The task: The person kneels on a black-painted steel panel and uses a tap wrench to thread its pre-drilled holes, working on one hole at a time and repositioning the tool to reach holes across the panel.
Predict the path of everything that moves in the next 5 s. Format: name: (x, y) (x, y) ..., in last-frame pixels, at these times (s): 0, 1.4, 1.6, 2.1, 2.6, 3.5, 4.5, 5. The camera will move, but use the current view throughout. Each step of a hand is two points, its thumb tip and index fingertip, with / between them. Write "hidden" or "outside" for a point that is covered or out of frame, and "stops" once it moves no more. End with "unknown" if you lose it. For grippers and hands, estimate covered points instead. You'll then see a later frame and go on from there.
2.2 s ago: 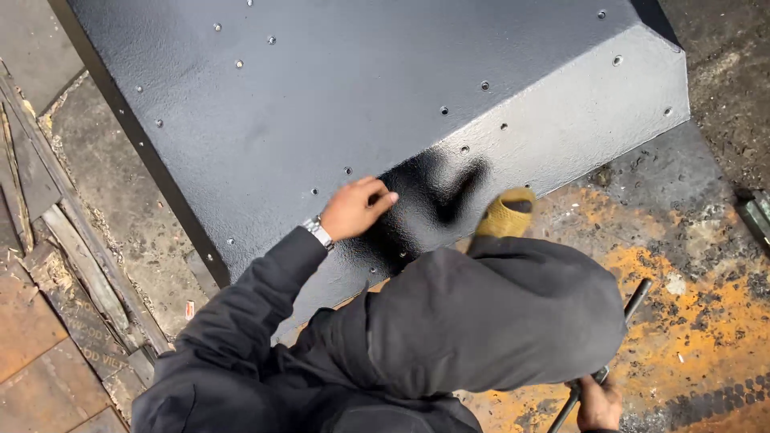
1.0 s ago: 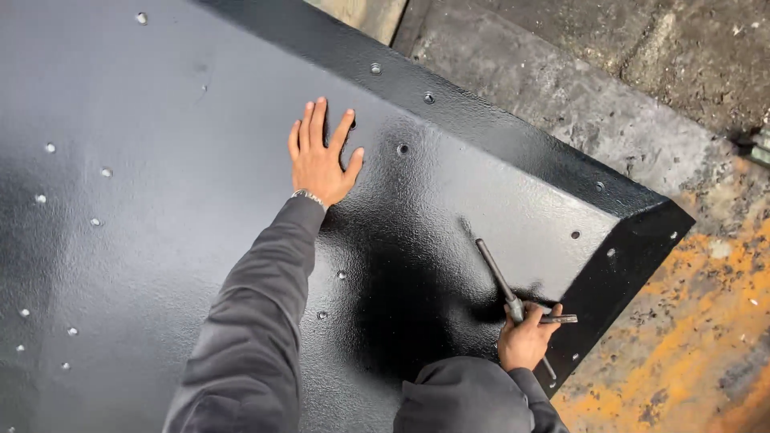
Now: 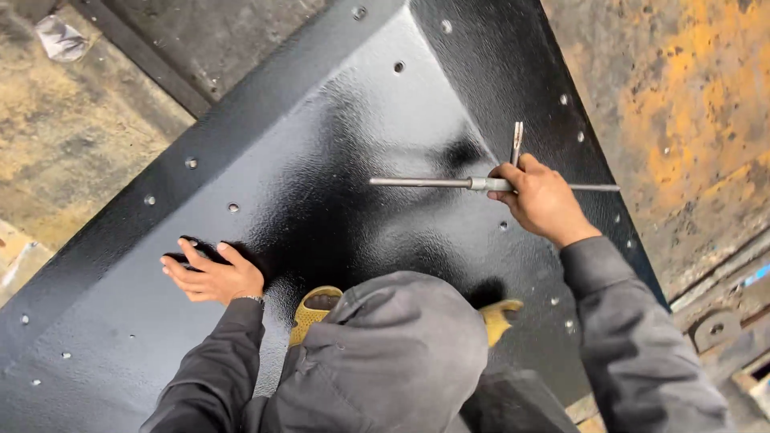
metal T-handle tap wrench: (503, 184) (555, 198) (550, 199) (574, 179) (583, 189) (564, 195) (562, 208) (569, 207)
left hand: (218, 243)/(177, 241) (475, 120)/(469, 118) (501, 120)/(495, 119) (511, 179)/(503, 191) (546, 222)/(545, 229) (526, 220)/(519, 220) (505, 217)/(488, 212) (566, 137)/(564, 129)
right hand: (490, 192)/(496, 175) (562, 207)/(550, 186) (557, 205)/(550, 188) (550, 187)/(552, 191) (580, 202)/(571, 160) (570, 179)/(612, 148) (616, 193)/(635, 187) (501, 172)/(512, 154)

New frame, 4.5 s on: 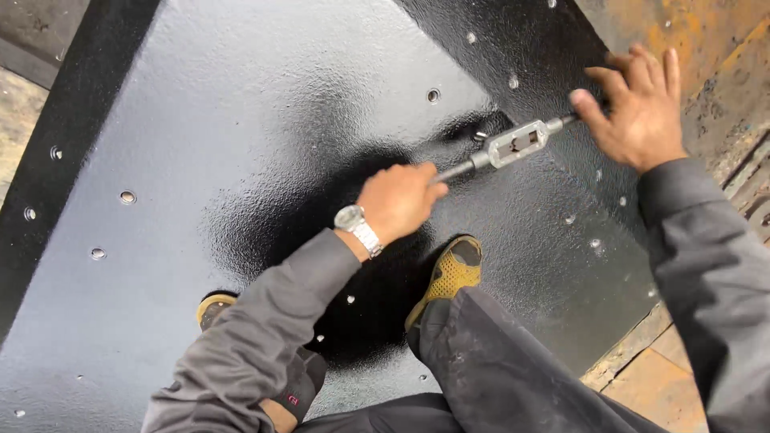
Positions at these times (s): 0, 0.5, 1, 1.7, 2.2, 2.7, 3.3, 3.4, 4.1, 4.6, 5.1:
metal T-handle tap wrench: (517, 143) (512, 147) (483, 145) (478, 132) (467, 146) (495, 150) (481, 164) (503, 161) (484, 164) (473, 156) (480, 161)
left hand: (447, 180)/(426, 179) (425, 75)/(417, 65) (352, 87)/(348, 84) (311, 90)/(312, 84) (322, 131)/(324, 125) (330, 125)/(333, 123) (337, 141)/(341, 138) (330, 137)/(338, 136) (329, 104)/(338, 107) (338, 120)/(347, 124) (351, 117)/(356, 122)
right hand: (585, 98)/(615, 79) (408, 132)/(415, 104) (397, 193)/(371, 208) (492, 193)/(498, 222) (388, 48)/(369, 55) (542, 149)/(559, 179) (454, 240)/(471, 260) (539, 207)/(557, 211) (529, 159)/(536, 152) (489, 149)/(501, 153) (468, 180)/(482, 202)

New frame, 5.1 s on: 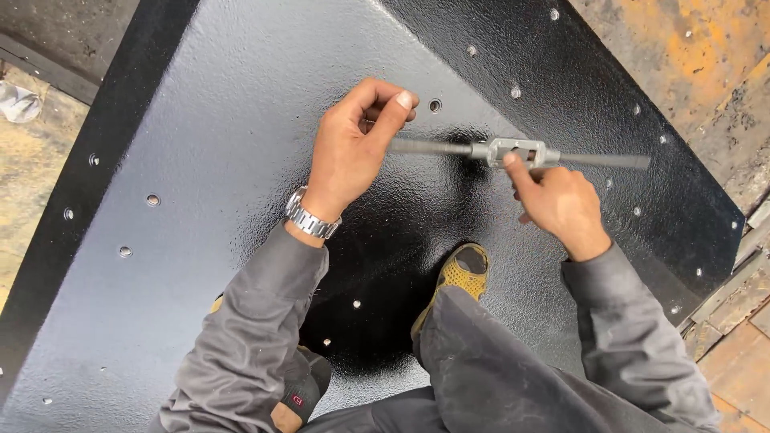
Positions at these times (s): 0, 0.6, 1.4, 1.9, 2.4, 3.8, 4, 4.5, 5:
metal T-handle tap wrench: (516, 153) (498, 157) (512, 148) (523, 122) (503, 126) (498, 110) (509, 109) (486, 122) hidden
left hand: (409, 102)/(410, 107) (438, 132)/(429, 124) (531, 234)/(523, 224) (512, 266)/(504, 264) (500, 271)/(492, 268) (478, 171)/(470, 146) (495, 198)/(480, 189) (368, 122)/(343, 94) (324, 96)/(310, 95)
right hand: (504, 171)/(515, 195) (496, 160)/(479, 153) (502, 152)/(514, 109) (525, 138)/(472, 112) (509, 150)/(465, 112) (487, 140)/(495, 121) (477, 108)/(486, 120) (529, 171)/(557, 161) unknown

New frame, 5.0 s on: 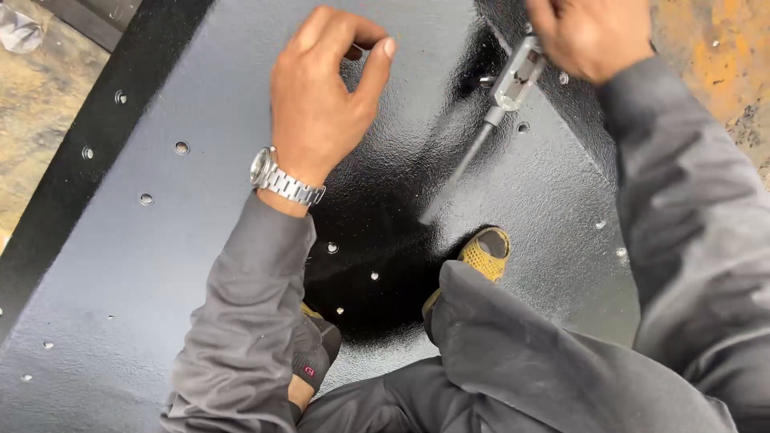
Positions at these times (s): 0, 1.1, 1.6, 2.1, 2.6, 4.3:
metal T-handle tap wrench: hidden (544, 100) (463, 137) (508, 201) (573, 247) (518, 248)
left hand: (391, 44)/(379, 41) (410, 94)/(404, 91) (379, 216)/(375, 201) (465, 256)/(456, 240) (580, 304)/(565, 287) (475, 115)/(466, 95)

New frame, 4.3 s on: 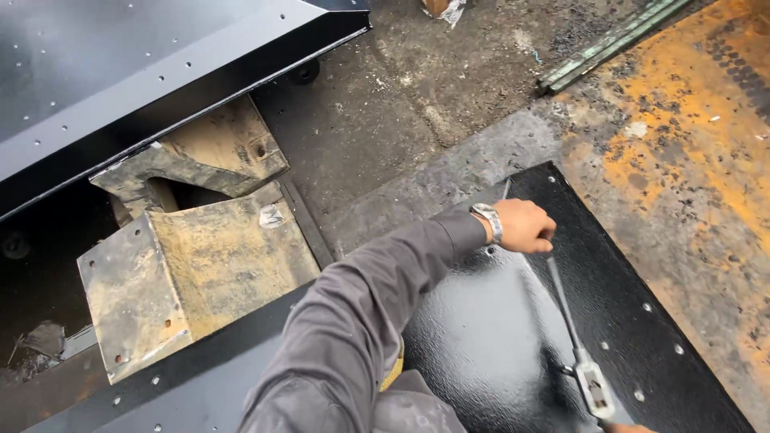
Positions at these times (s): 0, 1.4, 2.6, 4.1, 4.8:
metal T-handle tap wrench: (593, 388) (566, 326) (623, 338) (538, 269) (521, 272)
left hand: (547, 249)/(542, 242) (580, 299)/(594, 297) outside outside (462, 414)/(464, 416)
right hand: (603, 422)/(594, 416) (562, 348)/(556, 336) (606, 342)/(587, 324) (540, 282)/(522, 264) (517, 294)/(511, 270)

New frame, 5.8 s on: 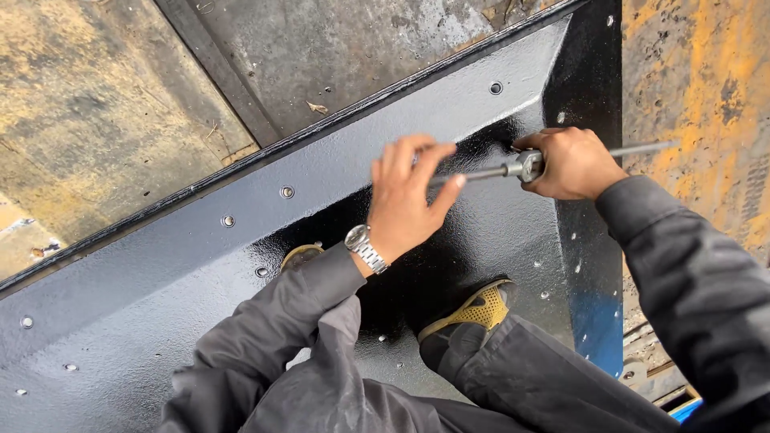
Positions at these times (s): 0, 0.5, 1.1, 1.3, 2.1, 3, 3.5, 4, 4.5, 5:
metal T-handle tap wrench: (538, 165) (561, 144) (557, 160) (544, 147) (547, 169) (542, 169) (533, 276) (562, 152) (575, 167) (582, 178)
left hand: (461, 178)/(450, 147) (477, 217)/(471, 214) (471, 143)/(462, 127) (464, 207)/(449, 204) (409, 119)/(403, 112) (391, 157)/(385, 150) (388, 138)/(383, 135) (372, 154)/(370, 151) (391, 159)/(388, 156) (373, 146)/(373, 143)
right hand: (526, 184)/(517, 147) (591, 104)/(620, 118) (527, 143)/(528, 140) (551, 125)/(525, 149) (495, 89)/(516, 74) (602, 155)/(616, 178) outside (597, 181)/(589, 224) (475, 117)/(484, 155) (576, 57)/(568, 27)

